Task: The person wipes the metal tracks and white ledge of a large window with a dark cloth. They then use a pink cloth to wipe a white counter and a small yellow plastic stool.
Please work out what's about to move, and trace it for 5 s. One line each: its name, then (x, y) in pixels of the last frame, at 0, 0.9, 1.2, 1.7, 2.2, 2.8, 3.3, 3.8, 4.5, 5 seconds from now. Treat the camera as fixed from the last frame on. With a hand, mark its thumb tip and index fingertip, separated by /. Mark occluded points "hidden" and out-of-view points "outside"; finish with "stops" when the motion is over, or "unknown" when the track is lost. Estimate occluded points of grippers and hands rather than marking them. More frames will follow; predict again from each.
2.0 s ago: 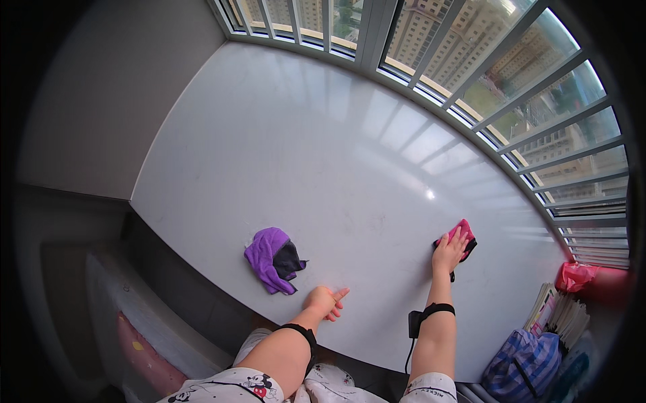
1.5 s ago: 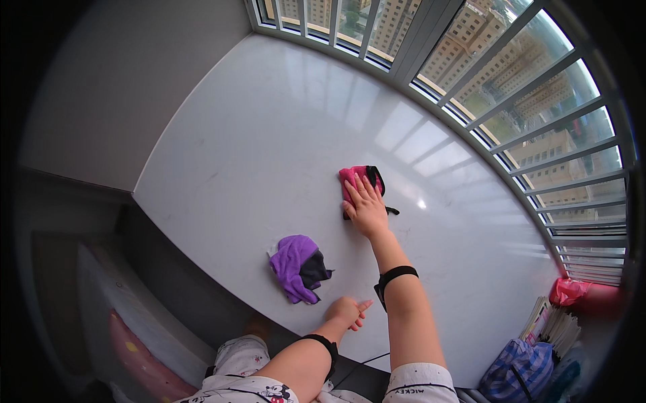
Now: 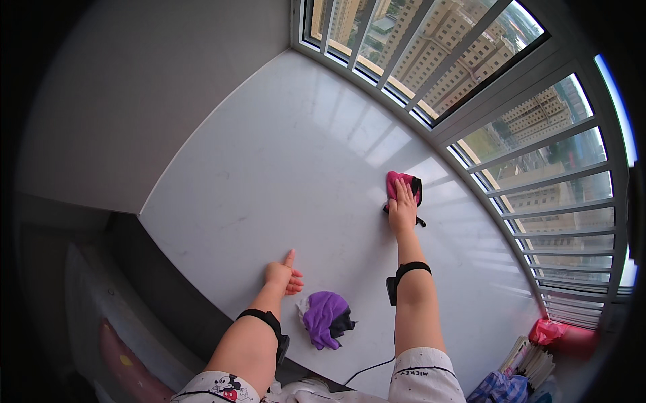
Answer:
pink cloth with black trim: (404, 192) (373, 335) (384, 338) (334, 275) (386, 342) (261, 315) (385, 363) (389, 357) (359, 335) (317, 356)
purple and dark gray cloth: (327, 318) (332, 319) (327, 310) (217, 275) (218, 282) (228, 295) (289, 309) (284, 316) stops
left hand: (292, 249)/(298, 276) (330, 318)/(335, 290) (328, 308)/(338, 297) (222, 287)/(218, 262) (218, 293)/(215, 269) (222, 306)/(220, 283) (275, 316)/(284, 292) (245, 285)/(239, 280) (240, 283)/(228, 277) (255, 314)/(253, 308)
right hand: (395, 203)/(398, 182) (361, 345)/(370, 328) (369, 346)/(381, 331) (317, 287)/(326, 270) (370, 336)/(386, 330) (257, 332)/(251, 315) (368, 359)/(383, 352) (370, 353)/(387, 346) (338, 342)/(352, 330) (316, 364)/(318, 355)

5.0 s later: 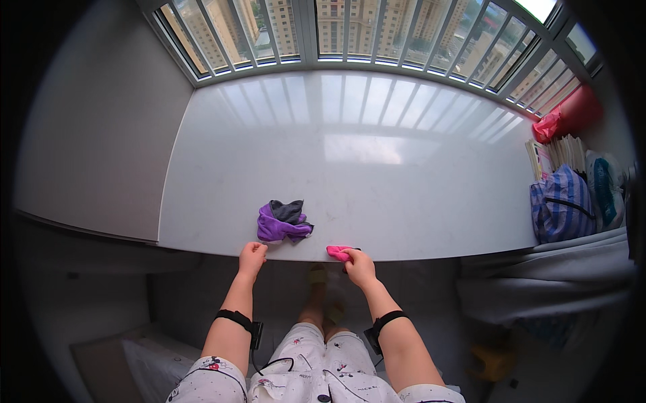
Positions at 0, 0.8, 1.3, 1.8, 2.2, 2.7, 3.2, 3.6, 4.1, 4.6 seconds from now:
pink cloth with black trim: (342, 254) (259, 246) (252, 240) (191, 190) (313, 150) (332, 195) (371, 235) (417, 232) (458, 222) (504, 309)
left hand: (268, 246)/(267, 246) (255, 256)/(251, 243) (245, 252)/(243, 237) (194, 193)/(188, 188) (307, 159)/(310, 146) (323, 202)/(336, 197) (368, 243)/(369, 226) (416, 242)/(417, 226) (457, 229)/(458, 215) (505, 305)/(504, 305)
right hand: (347, 262)/(343, 252) (332, 258)/(332, 255) (380, 238)/(382, 242) (376, 243)/(377, 248) (371, 244)/(373, 248) (363, 239)/(365, 243) (408, 329)/(406, 329) (409, 365)/(408, 365) (456, 354)/(455, 353) (455, 369)/(451, 369)

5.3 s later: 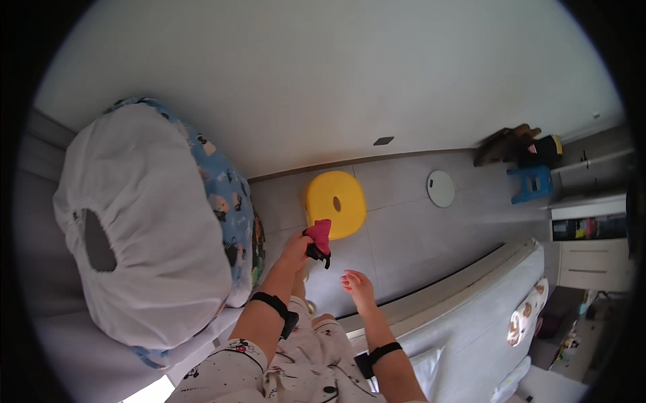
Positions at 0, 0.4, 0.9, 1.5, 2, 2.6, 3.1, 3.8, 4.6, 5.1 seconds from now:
pink cloth with black trim: (318, 239) (303, 206) (316, 178) (318, 179) (330, 211) (295, 218) (331, 200) (336, 174) (327, 188) (340, 182)
yellow plastic stool: (335, 205) (335, 205) (335, 205) (335, 205) (335, 205) (333, 209) (354, 228) (375, 225) (384, 227) (376, 225)
left hand: (308, 238)/(312, 231) (296, 208)/(295, 201) (316, 186)/(315, 174) (312, 188)/(320, 179) (326, 217)/(329, 211) (292, 222)/(291, 211) (327, 214)/(332, 200) (333, 185)/(335, 173) (326, 202)/(328, 188) (333, 197)/(341, 185)
right hand: (347, 275)/(343, 272) (342, 251)/(338, 250) (364, 264)/(359, 264) (365, 261)/(368, 256) (363, 236)/(360, 236) (321, 201)/(325, 208) (382, 229)/(373, 233) (400, 230)/(398, 227) (413, 221)/(397, 218) (407, 223)/(393, 220)

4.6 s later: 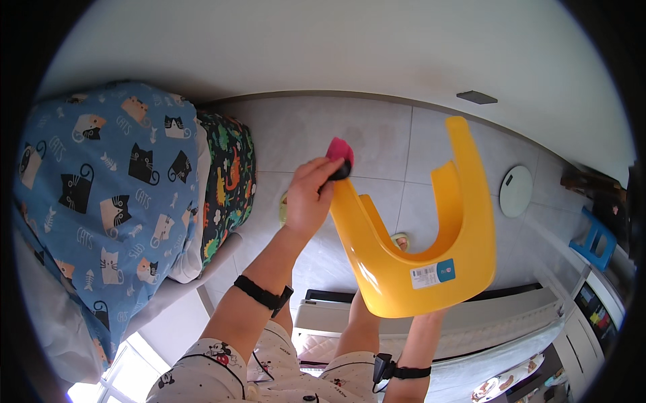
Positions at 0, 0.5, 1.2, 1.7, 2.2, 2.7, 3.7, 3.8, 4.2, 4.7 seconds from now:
pink cloth with black trim: (339, 158) (368, 158) (342, 212) (356, 221) (362, 222) (359, 215) (427, 277) (430, 291) (424, 235) (329, 187)
yellow plastic stool: (419, 247) (409, 236) (433, 219) (418, 213) (385, 194) (391, 179) (408, 216) (415, 216) (411, 225) (415, 240)
left hand: (330, 184)/(340, 162) (342, 185)/(365, 167) (340, 234)/(341, 217) (356, 237)/(370, 206) (365, 231)/(363, 219) (366, 227)/(365, 215) (413, 295)/(428, 278) (417, 292)/(429, 276) (401, 249)/(426, 235) (322, 205)/(331, 182)
right hand: (464, 272)/(445, 249) (454, 267)/(437, 247) (445, 252)/(431, 235) (440, 249)/(428, 233) (423, 239)/(417, 233) (407, 238)/(406, 225) (454, 273)/(433, 258) (458, 274)/(442, 258) (454, 272)/(438, 257) (459, 281)/(445, 261)

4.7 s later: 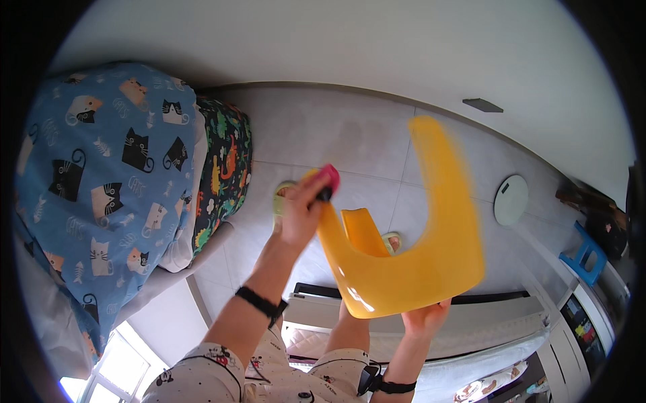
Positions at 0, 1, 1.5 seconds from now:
pink cloth with black trim: (326, 182) (320, 193) (396, 166)
yellow plastic stool: (409, 242) (378, 187) (372, 172)
left hand: (317, 200)/(328, 178) (319, 196)/(316, 173) (397, 170)/(394, 140)
right hand: (451, 285)/(438, 265) (377, 181)/(371, 176) (358, 174)/(347, 176)

